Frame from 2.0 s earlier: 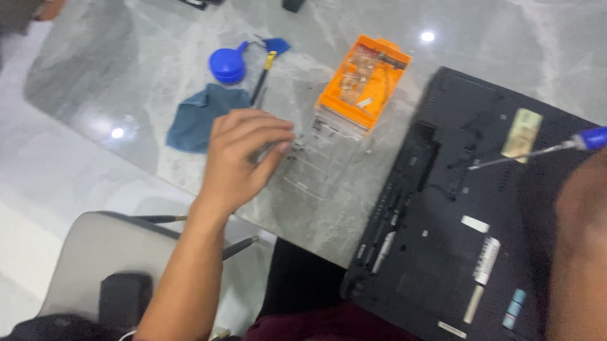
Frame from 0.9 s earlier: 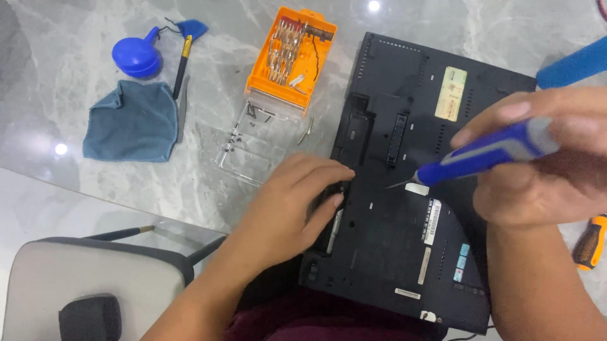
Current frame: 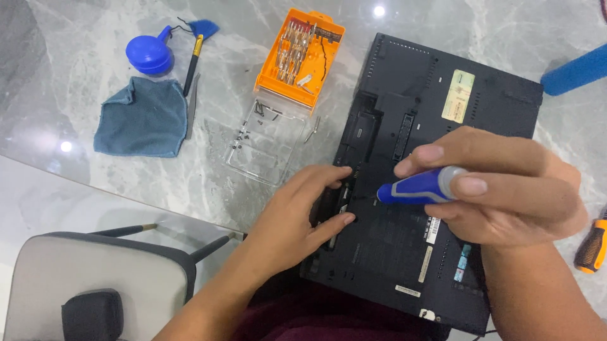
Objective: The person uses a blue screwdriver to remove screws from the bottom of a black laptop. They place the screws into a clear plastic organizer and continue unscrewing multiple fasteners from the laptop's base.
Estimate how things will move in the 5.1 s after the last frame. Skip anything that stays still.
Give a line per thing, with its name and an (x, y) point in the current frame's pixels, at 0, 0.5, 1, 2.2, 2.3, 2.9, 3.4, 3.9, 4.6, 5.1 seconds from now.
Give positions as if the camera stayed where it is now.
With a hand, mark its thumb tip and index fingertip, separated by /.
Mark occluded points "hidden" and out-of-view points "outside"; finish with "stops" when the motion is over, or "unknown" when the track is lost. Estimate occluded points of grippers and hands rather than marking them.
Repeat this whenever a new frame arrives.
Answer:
blue screwdriver: (417, 189) (417, 189) (400, 193) (393, 194) (394, 193) (386, 208) (381, 199) (392, 206) (389, 195) (395, 187)
left hand: (351, 216)/(351, 171) (351, 214)/(356, 188) (350, 214)/(357, 188) (381, 208)/(402, 194) (390, 209)/(401, 186) (406, 219)/(377, 198) (387, 217)/(382, 190) (381, 222)/(401, 175) (405, 218)/(375, 192) (405, 216)/(379, 184)
right hand: (437, 202)/(458, 185) (420, 212)/(460, 184) (419, 220)/(442, 183) (407, 202)/(415, 181) (413, 200)/(415, 178) (394, 197)/(416, 189) (395, 202)/(381, 187) (410, 187)/(426, 173) (389, 188)/(421, 178) (414, 187)/(421, 167)

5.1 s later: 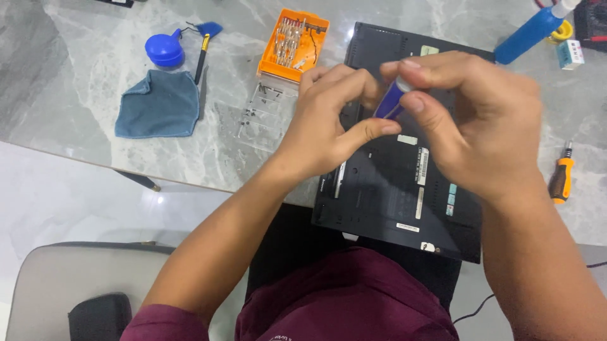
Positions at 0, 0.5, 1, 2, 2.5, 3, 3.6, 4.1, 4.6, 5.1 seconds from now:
left hand: (399, 127)/(375, 113) (387, 117)/(386, 122) (415, 130)/(379, 111) (382, 117)/(399, 111) (397, 136)/(371, 119) (378, 120)/(379, 129) (403, 133)/(384, 104) (392, 138)/(376, 120) (385, 135)/(385, 122) (402, 139)/(373, 123)
right hand: (403, 91)/(406, 76) (392, 92)/(410, 85) (385, 98)/(413, 85) (391, 97)/(414, 87) (373, 119)/(403, 88) (379, 104)/(397, 91) (385, 98)/(411, 83) (386, 106)/(409, 88) (385, 107)/(405, 96) (378, 117)/(404, 83)

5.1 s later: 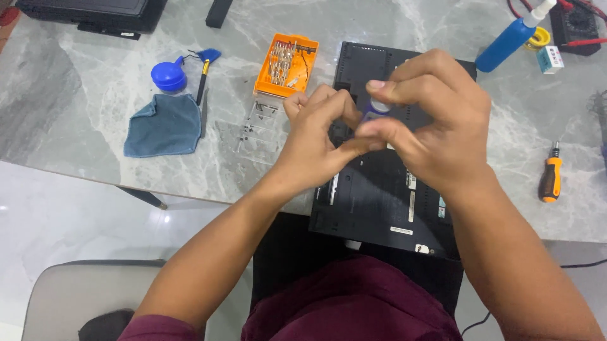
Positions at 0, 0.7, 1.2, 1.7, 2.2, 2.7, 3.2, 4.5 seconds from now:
blue screwdriver: (374, 114) (361, 125) (359, 120) (361, 121) (366, 117) (373, 111) (369, 121) (375, 119)
left hand: (385, 144)/(358, 132) (362, 202)/(354, 141) (361, 201)/(352, 141) (363, 200)/(354, 141) (362, 201)/(353, 142) (361, 200)/(354, 141) (365, 199)/(355, 144) (366, 201)/(351, 149)
right hand: (358, 125)/(380, 94) (362, 134)/(363, 100) (368, 107)/(373, 88) (382, 99)/(374, 88) (384, 96)/(374, 84) (394, 91)/(381, 79) (390, 102)/(372, 89) (390, 107)/(394, 78)

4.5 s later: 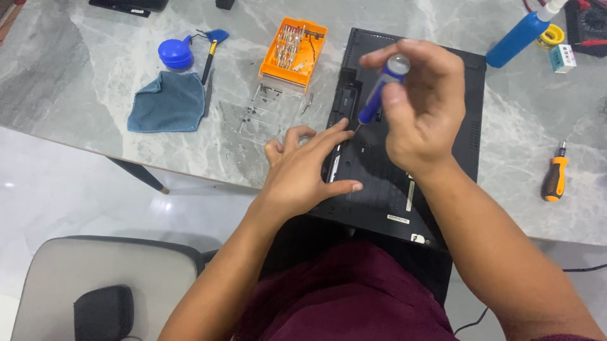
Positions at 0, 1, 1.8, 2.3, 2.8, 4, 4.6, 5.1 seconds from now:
blue screwdriver: (376, 99) (376, 96) (400, 83) (396, 86) (397, 84) (491, 263) (567, 271) hidden
black laptop with stickers: (400, 139) (400, 139) (400, 139) (400, 139) (400, 139) (401, 146) (431, 171) (492, 155)
small black screw: hidden hidden (338, 138) (323, 142) (254, 96) hidden hidden hidden
left hand: (363, 188)/(352, 136) (362, 188)/(339, 128) (341, 160)/(329, 137) (315, 141)/(316, 143) (248, 106)/(247, 85) (334, 231)/(328, 194) (374, 247)/(374, 209) (436, 60)/(437, 52)
right hand: (391, 86)/(397, 56) (380, 84)/(399, 47) (434, 64)/(459, 24) (431, 69)/(461, 36) (431, 68)/(459, 38) (475, 247)/(469, 268) (544, 246)/(564, 258) outside

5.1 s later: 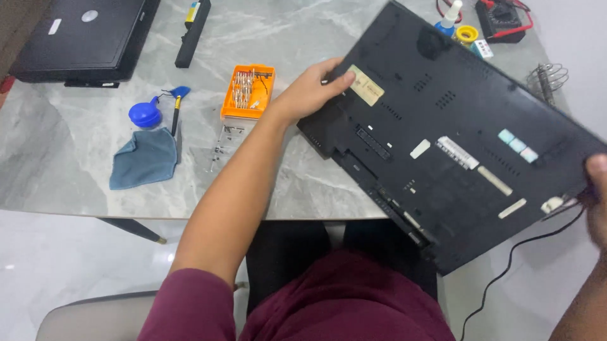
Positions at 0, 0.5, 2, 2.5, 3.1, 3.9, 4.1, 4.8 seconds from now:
blue screwdriver: hidden hidden hidden hidden outside (336, 139) (431, 118) (566, 122)
black laptop with stickers: (441, 142) (412, 98) (409, 109) (414, 118) (410, 125) (404, 121) (397, 122) (395, 120)
left hand: (355, 74)/(361, 67) (314, 94)/(301, 73) (251, 33)/(279, 33) (251, 46)/(277, 41) (286, 64)/(277, 48) (284, 59)/(275, 46) (281, 57)/(274, 44) (275, 55)/(270, 43)

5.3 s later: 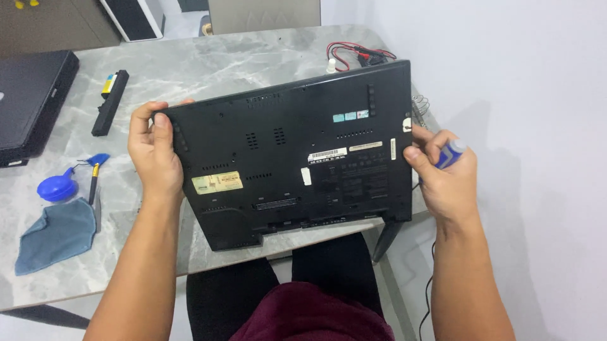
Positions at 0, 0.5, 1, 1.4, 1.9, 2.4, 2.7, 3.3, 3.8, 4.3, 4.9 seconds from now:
blue screwdriver: (450, 154) (440, 155) (421, 167) (400, 171) (384, 179) (382, 177) (375, 170) (420, 118) (408, 103) (396, 90) (396, 92)
black laptop with stickers: (296, 159) (292, 169) (292, 184) (289, 186) (291, 196) stops
left hand: (161, 113)/(164, 104) (157, 125)/(163, 118) (173, 129)/(175, 124) (184, 132)/(184, 129) (212, 138)/(208, 137) (252, 156)/(235, 136) (251, 155)/(235, 138) (263, 152)/(255, 125) (362, 168)/(367, 131) (372, 164)/(373, 144) (371, 162)/(373, 146)
right hand: (407, 146)/(433, 164) (405, 148)/(428, 168) (386, 165)/(406, 178) (376, 173)/(393, 180) (370, 179)/(378, 188) (369, 179)/(379, 185) (367, 177)/(376, 176) (406, 118)/(413, 126) (410, 83)/(430, 70) (408, 78)/(415, 67) (413, 83)/(418, 69)

